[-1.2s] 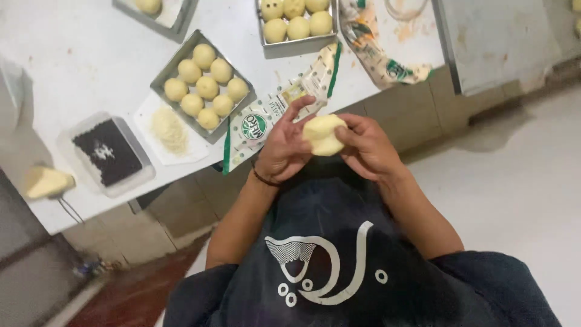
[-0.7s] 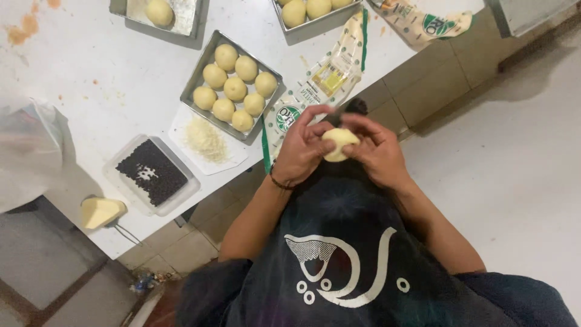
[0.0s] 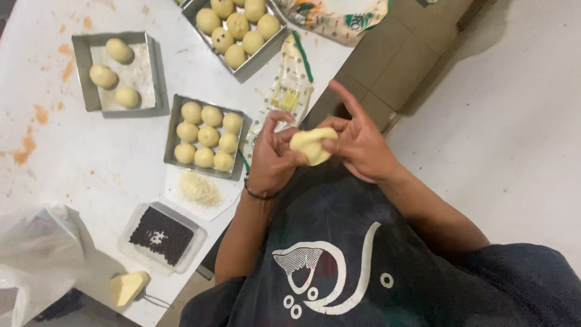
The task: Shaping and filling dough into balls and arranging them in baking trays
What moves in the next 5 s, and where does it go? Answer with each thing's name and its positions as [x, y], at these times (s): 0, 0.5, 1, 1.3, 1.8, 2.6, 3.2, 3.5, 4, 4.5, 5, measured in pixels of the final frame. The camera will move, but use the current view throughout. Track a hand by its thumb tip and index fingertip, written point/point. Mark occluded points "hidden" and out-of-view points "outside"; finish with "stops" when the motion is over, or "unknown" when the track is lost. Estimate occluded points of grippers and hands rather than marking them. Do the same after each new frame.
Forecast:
flattened yellow dough piece: [313, 145] [370, 93] [439, 50] [408, 55] [413, 50] [400, 31] [401, 30] [400, 29] [432, 26] [314, 123] [263, 160]
orange-smeared piping bag of filling: [329, 17] [329, 17] [329, 17] [329, 17] [329, 17] [348, 15] [344, 19] [345, 19] [336, 25] stops
left hand: [310, 161]/[292, 120] [379, 99]/[350, 61] [437, 59]/[458, 39] [435, 51]/[387, 34] [429, 24]/[378, 3] [410, 28]/[388, 25] [407, 24]/[387, 30] [407, 22]/[388, 30] outside [295, 128]/[294, 118] [244, 169]/[244, 159]
right hand: [318, 145]/[330, 85] [372, 96]/[368, 79] [454, 8]/[405, 55] [411, 53]/[406, 43] [420, 47]/[413, 41] [414, 27]/[403, 24] [415, 23]/[401, 22] [414, 23]/[401, 22] [453, 20]/[441, 11] [332, 108]/[325, 100] [266, 140]/[261, 140]

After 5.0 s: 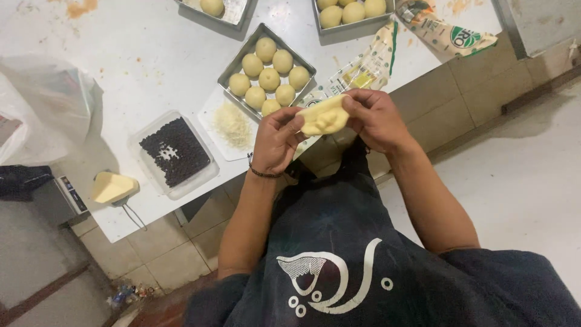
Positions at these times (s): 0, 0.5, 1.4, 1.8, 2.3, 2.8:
flattened yellow dough piece: [324, 116] [315, 131] [317, 132] [302, 126] [293, 122] [311, 128]
left hand: [302, 117]/[304, 109] [299, 119]/[302, 119] [300, 132]/[300, 126] [281, 127]/[284, 123] [281, 127]/[279, 122] [310, 163]/[312, 128]
right hand: [340, 97]/[332, 97] [325, 136]/[324, 98] [337, 127]/[350, 102] [324, 120]/[326, 99] [313, 118]/[320, 96] [321, 137]/[331, 113]

